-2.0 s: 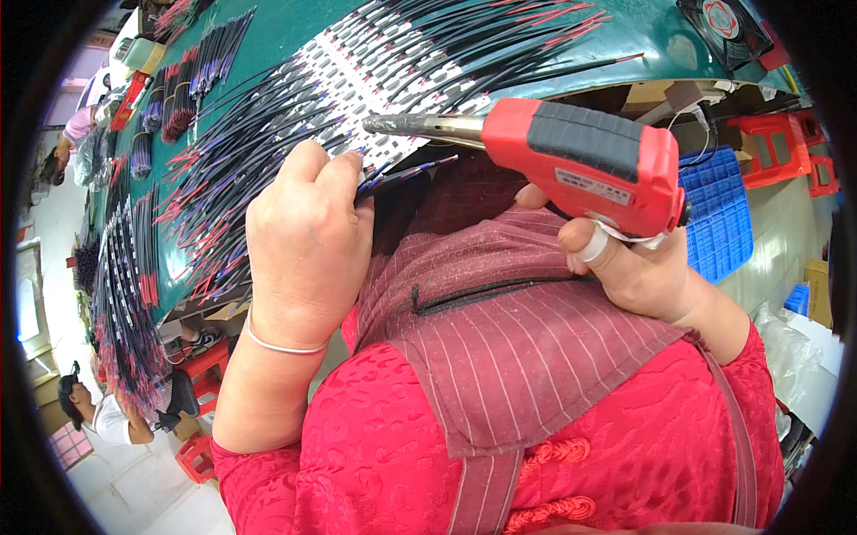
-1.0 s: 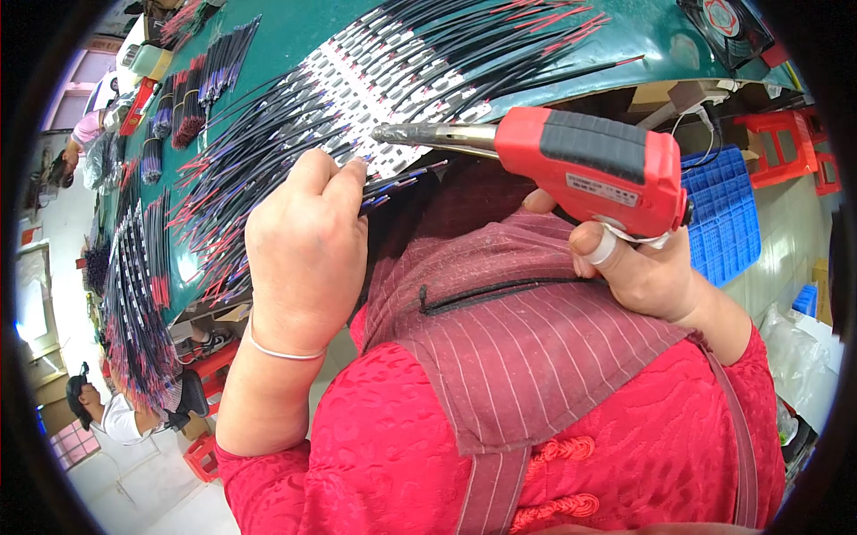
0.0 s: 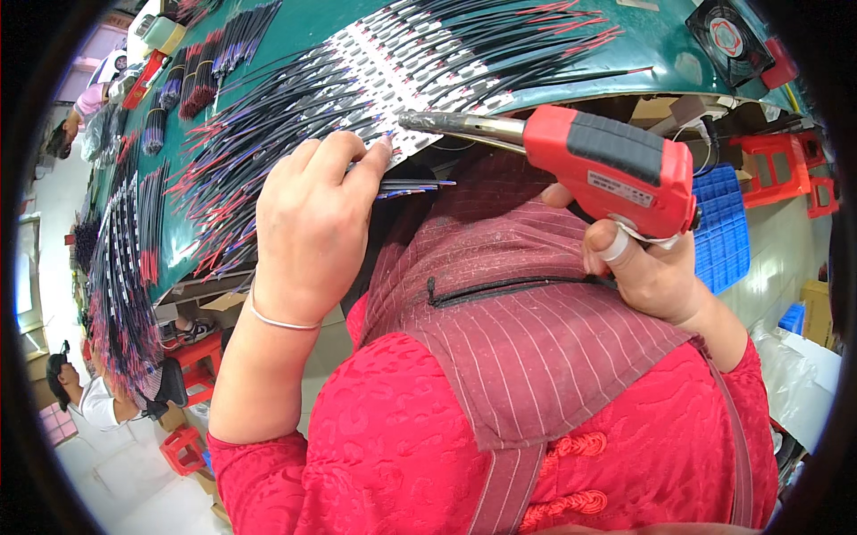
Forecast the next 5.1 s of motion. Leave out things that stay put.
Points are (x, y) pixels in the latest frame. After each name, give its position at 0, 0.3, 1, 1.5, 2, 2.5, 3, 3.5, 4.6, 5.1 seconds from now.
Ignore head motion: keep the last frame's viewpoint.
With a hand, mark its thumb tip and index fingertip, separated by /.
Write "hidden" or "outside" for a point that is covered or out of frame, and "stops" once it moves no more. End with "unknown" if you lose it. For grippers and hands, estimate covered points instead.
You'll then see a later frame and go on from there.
red soldering gun: (601, 162) (596, 162) (601, 159) (596, 164) (588, 162) (581, 164) (577, 163) (585, 163) (574, 164) (572, 164)
left hand: (369, 177)/(380, 151) (355, 182)/(386, 141) (354, 191)/(383, 146) (355, 183)/(382, 144) (360, 179)/(385, 141) stops
right hand: (585, 233)/(571, 182) (576, 237)/(571, 187) (583, 233)/(571, 188) (576, 240)/(565, 184) (566, 239)/(565, 206) (562, 238)/(560, 202) (560, 242)/(553, 186) (568, 240)/(559, 184) (563, 244)/(555, 179) (561, 241)/(553, 183)

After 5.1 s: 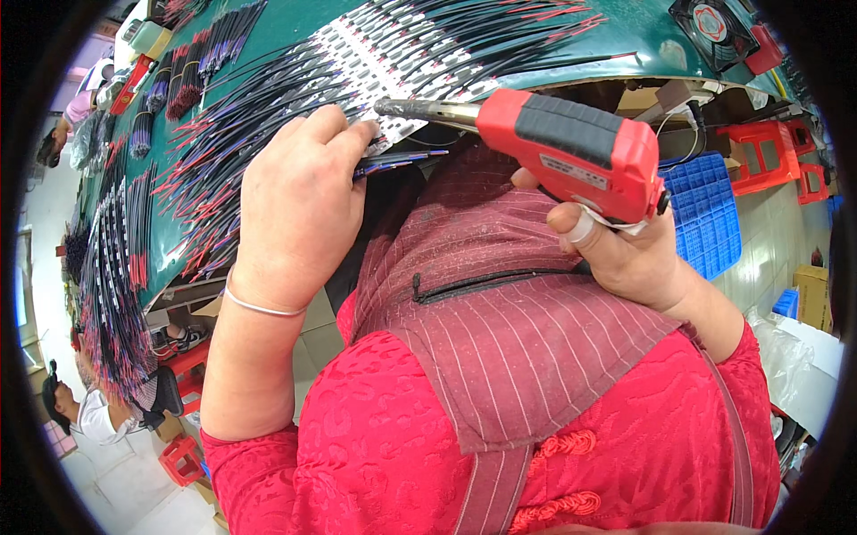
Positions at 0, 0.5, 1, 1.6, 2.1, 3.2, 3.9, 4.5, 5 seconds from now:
red soldering gun: (558, 143) (552, 146) (571, 138) (589, 143) (598, 144) (602, 140) (608, 143) (619, 151) (609, 155)
bunch of black wires with purple tips: (370, 166) (377, 164) (375, 159) (373, 154) (372, 149) (255, 174) (360, 217) (360, 194) (366, 196)
right hand: (551, 221)/(541, 163) (546, 223)/(541, 174) (556, 218)/(548, 152) (577, 221)/(564, 154) (582, 220)/(570, 161) (590, 214)/(579, 165) (596, 208)/(576, 159) (603, 221)/(585, 161) (594, 231)/(578, 168)

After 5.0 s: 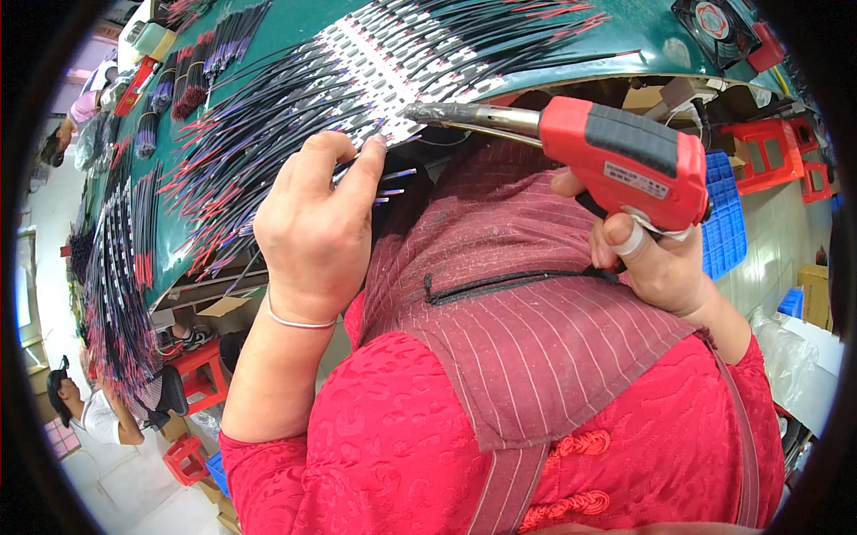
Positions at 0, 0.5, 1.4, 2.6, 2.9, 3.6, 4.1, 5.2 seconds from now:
red soldering gun: (616, 152) (613, 156) (637, 136) (612, 165) (604, 159) (588, 157) (586, 158) (574, 167)
bunch of black wires with purple tips: (375, 194) (373, 176) (194, 239) (374, 190) (381, 184) (388, 177) stops
left hand: (358, 179)/(375, 149) (360, 167)/(380, 139) (140, 142)/(171, 81) (351, 179)/(379, 145) (353, 178)/(387, 140) (363, 164)/(392, 136) (367, 162)/(392, 137) (370, 159)/(389, 140)
right hand: (602, 228)/(586, 166) (602, 230)/(586, 170) (626, 200)/(603, 143) (601, 242)/(589, 182) (605, 230)/(583, 177) (588, 239)/(573, 182) (581, 235)/(570, 175) (572, 244)/(568, 197)

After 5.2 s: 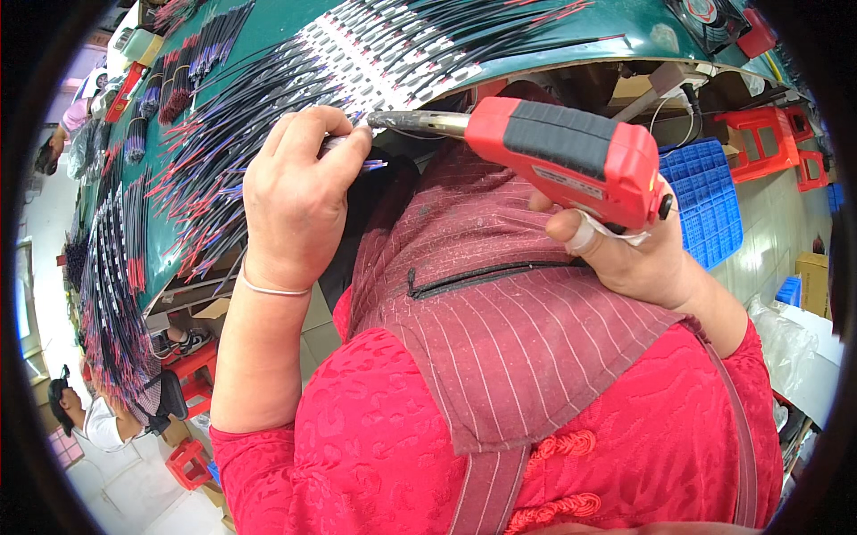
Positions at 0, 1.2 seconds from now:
red soldering gun: (550, 150) (571, 135)
right hand: (552, 229)/(546, 181) (558, 217)/(547, 153)

